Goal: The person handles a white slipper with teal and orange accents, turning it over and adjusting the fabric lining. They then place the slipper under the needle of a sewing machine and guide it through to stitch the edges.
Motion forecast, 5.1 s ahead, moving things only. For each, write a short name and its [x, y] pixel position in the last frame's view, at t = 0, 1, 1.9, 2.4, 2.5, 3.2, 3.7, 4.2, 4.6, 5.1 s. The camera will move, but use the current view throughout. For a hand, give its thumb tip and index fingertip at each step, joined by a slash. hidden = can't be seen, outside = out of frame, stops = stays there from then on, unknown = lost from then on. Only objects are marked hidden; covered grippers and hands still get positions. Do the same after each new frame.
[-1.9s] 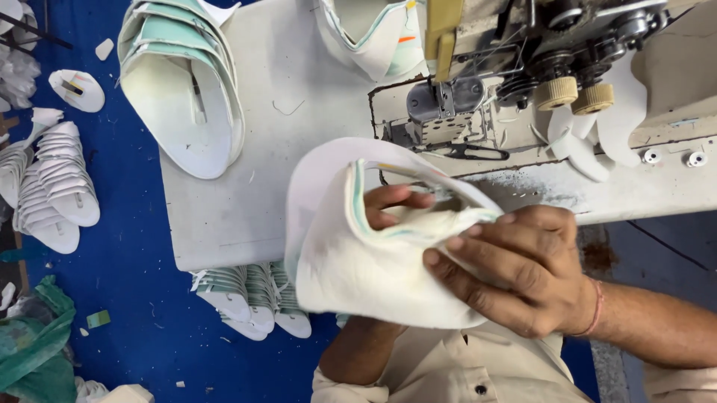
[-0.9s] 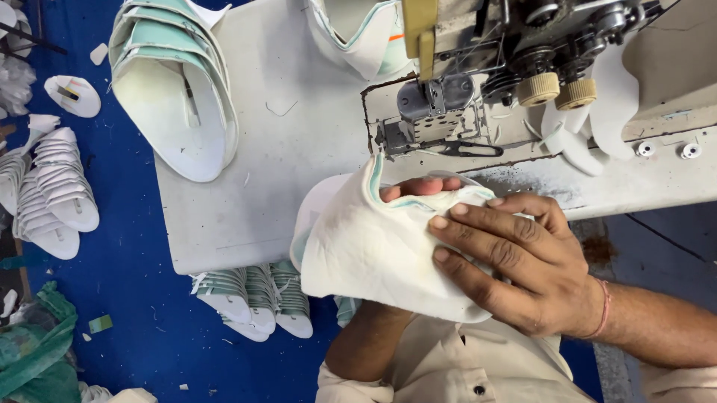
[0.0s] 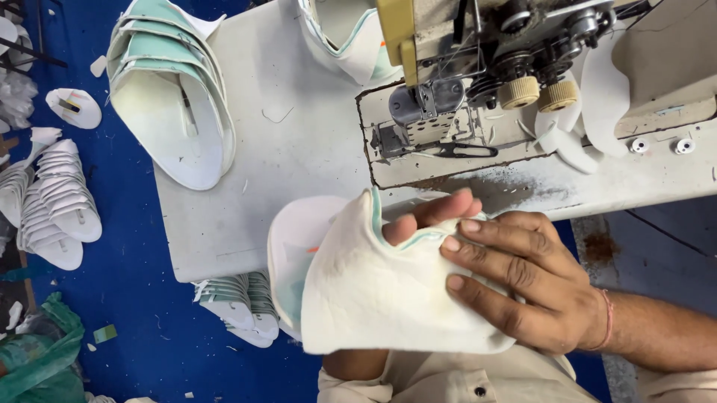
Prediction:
white and teal slipper upper: [375, 280] [380, 306] [377, 273] [392, 246] [393, 229] [376, 235] [350, 192] [317, 203] [332, 203] [352, 204]
left hand: [398, 281]/[408, 222] outside/[358, 256] [390, 379]/[374, 188] [376, 291]/[405, 204] [387, 276]/[405, 204] [433, 282]/[439, 218] [412, 245]/[414, 208] [418, 274]/[409, 226] [416, 287]/[419, 258] [395, 275]/[397, 232]
right hand: [467, 292]/[456, 271] [463, 329]/[441, 310] [440, 300]/[449, 266] [452, 287]/[445, 274] [435, 302]/[435, 284] [439, 308]/[424, 286] [429, 285]/[414, 279] [445, 229]/[441, 224] [437, 223]/[430, 230] [434, 231]/[416, 220]

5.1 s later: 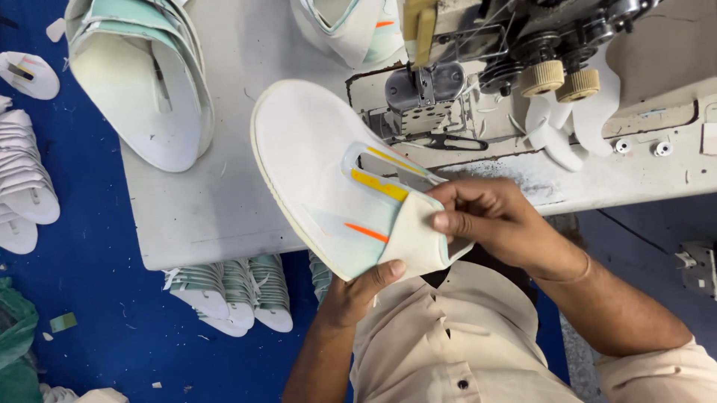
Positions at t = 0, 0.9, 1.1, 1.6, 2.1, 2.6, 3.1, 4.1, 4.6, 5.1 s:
white and teal slipper upper: [353, 190] [388, 222] [387, 227] [380, 211] [389, 198] [395, 200] [378, 195] [398, 184] [384, 190] [298, 313]
left hand: [397, 265]/[398, 220] [395, 236]/[376, 203] [394, 244]/[381, 212] [387, 245]/[362, 200] [412, 238]/[406, 217] [411, 243]/[408, 213] [377, 233]/[373, 198] [423, 225]/[358, 163] [412, 237]/[350, 188] [436, 312]/[444, 304]
right hand: [440, 219]/[420, 209] [433, 250]/[434, 211] [446, 244]/[433, 214] [433, 249]/[443, 230] [464, 225]/[451, 207] [481, 205]/[464, 212] [456, 284]/[439, 241] [470, 190]/[474, 181] [454, 206]/[486, 187] [496, 316]/[494, 307]

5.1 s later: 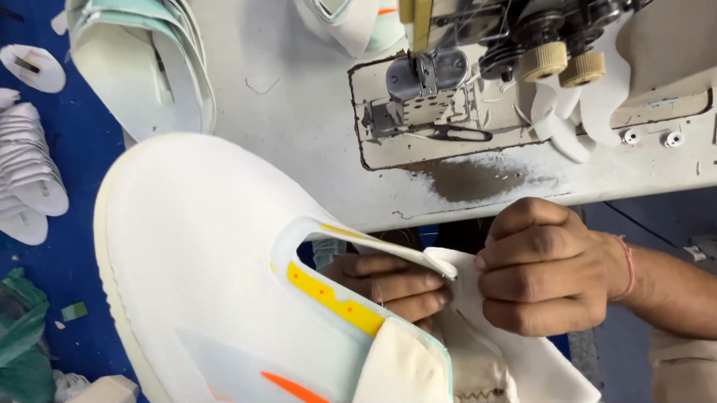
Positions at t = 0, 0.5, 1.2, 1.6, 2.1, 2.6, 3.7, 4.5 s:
white and teal slipper upper: [291, 302] [276, 276] [314, 272] [364, 228] [323, 278] [320, 255] [282, 315] [268, 322]
left hand: [433, 302]/[440, 294] [453, 353]/[436, 301] [388, 301]/[426, 294] [416, 237]/[454, 214] [445, 261]/[416, 231] [416, 242]/[443, 237] [382, 221]/[417, 214] [353, 261]/[392, 245]
right hand: [493, 306]/[491, 297] [502, 304]/[499, 301] [493, 300]/[493, 302] [504, 301]/[498, 301] [503, 297]/[482, 287] [474, 219]/[459, 200] [476, 243]/[460, 223] [473, 245]/[468, 225]

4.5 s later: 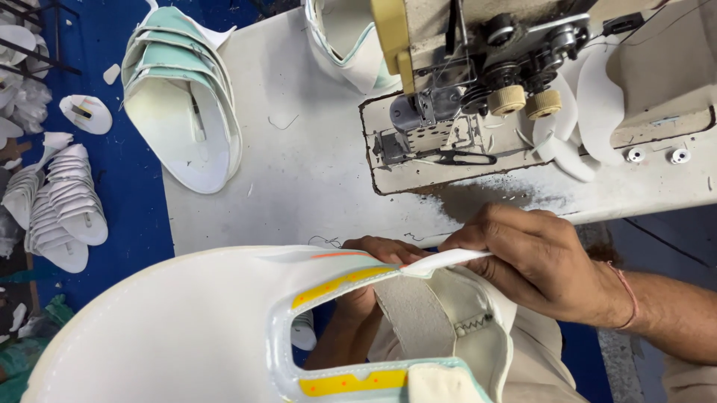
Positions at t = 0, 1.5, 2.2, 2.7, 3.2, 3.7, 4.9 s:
white and teal slipper upper: [280, 336] [340, 244] [375, 258] [360, 236] [357, 229] [330, 255] [388, 257]
left hand: [359, 280]/[397, 266] [401, 219]/[417, 209] [414, 311]/[412, 230] [380, 268]/[386, 236] [440, 253]/[435, 224] [300, 262]/[337, 215] [383, 231]/[424, 201]
right hand: [470, 264]/[464, 245] [447, 309]/[426, 277] [440, 305]/[423, 276] [434, 311]/[419, 292] [377, 268]/[356, 233] [422, 294]/[412, 284] [481, 305]/[466, 293]

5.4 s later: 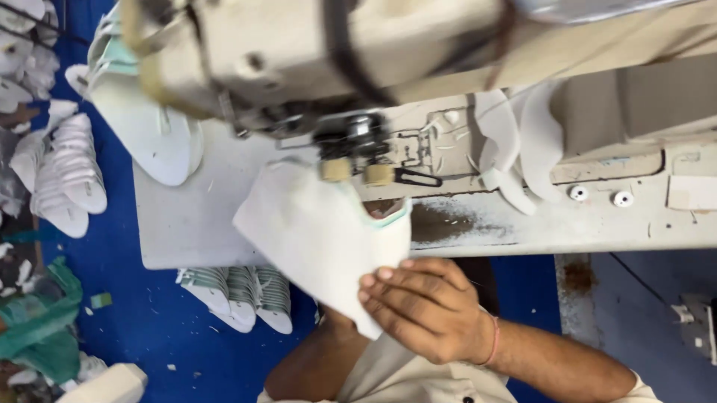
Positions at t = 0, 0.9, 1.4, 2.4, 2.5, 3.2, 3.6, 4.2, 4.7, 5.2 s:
white and teal slipper upper: [325, 241] [300, 256] [318, 233] [292, 245] [277, 240] [286, 242] [283, 245] [285, 247] [300, 247] [305, 251]
black thread snips: [412, 177] [412, 177] [412, 177] [412, 177] [395, 181] [348, 283] [336, 294] [343, 299] [353, 298] [361, 310]
left hand: [322, 240]/[366, 207] [301, 290]/[317, 232] [322, 287]/[314, 244] [308, 289]/[287, 247] [289, 285]/[261, 241] [301, 293]/[276, 247] [301, 300]/[275, 254] [307, 301]/[269, 249] [320, 305]/[288, 249] [325, 312]/[293, 252]
right hand: [373, 306]/[364, 297] [346, 320]/[349, 281] [343, 304]/[361, 283] [362, 276]/[365, 259] [412, 205]/[415, 191] [379, 286]/[364, 256] [362, 298]/[347, 266] [370, 306]/[354, 282] [372, 301]/[359, 283] [384, 320]/[368, 299]

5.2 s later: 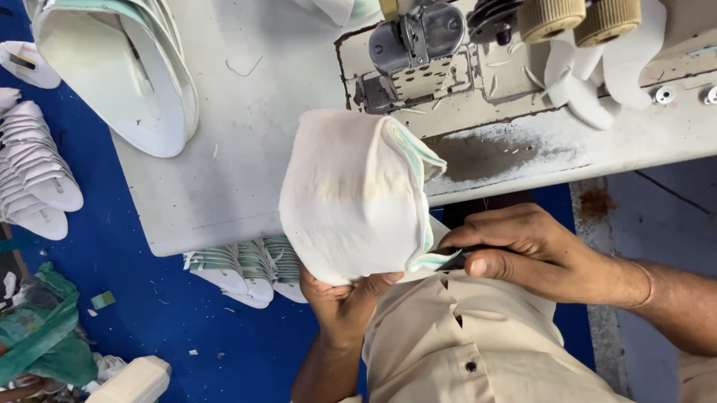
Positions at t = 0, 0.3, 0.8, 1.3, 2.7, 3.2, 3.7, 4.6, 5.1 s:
white and teal slipper upper: [361, 201] [362, 200] [362, 197] [368, 197] [369, 191] [378, 192] [378, 187] [393, 185] [394, 190]
black thread snips: [459, 259] [461, 256] [468, 252] [476, 263] [490, 252] [490, 253] [492, 250] [495, 250] [498, 252]
left hand: [397, 269]/[344, 205] [397, 266]/[344, 205] [401, 264]/[349, 204] [407, 273]/[355, 206] [410, 268]/[356, 201] [413, 274]/[362, 199] [414, 269]/[367, 199] [431, 265]/[381, 187] [437, 266]/[392, 197]
right hand: [472, 270]/[440, 250] [473, 264]/[443, 247] [468, 275]/[438, 233] [476, 288]/[439, 245] [482, 282]/[448, 242] [482, 282]/[451, 258] [480, 287]/[445, 248] [486, 281]/[457, 253] [483, 284]/[450, 249]

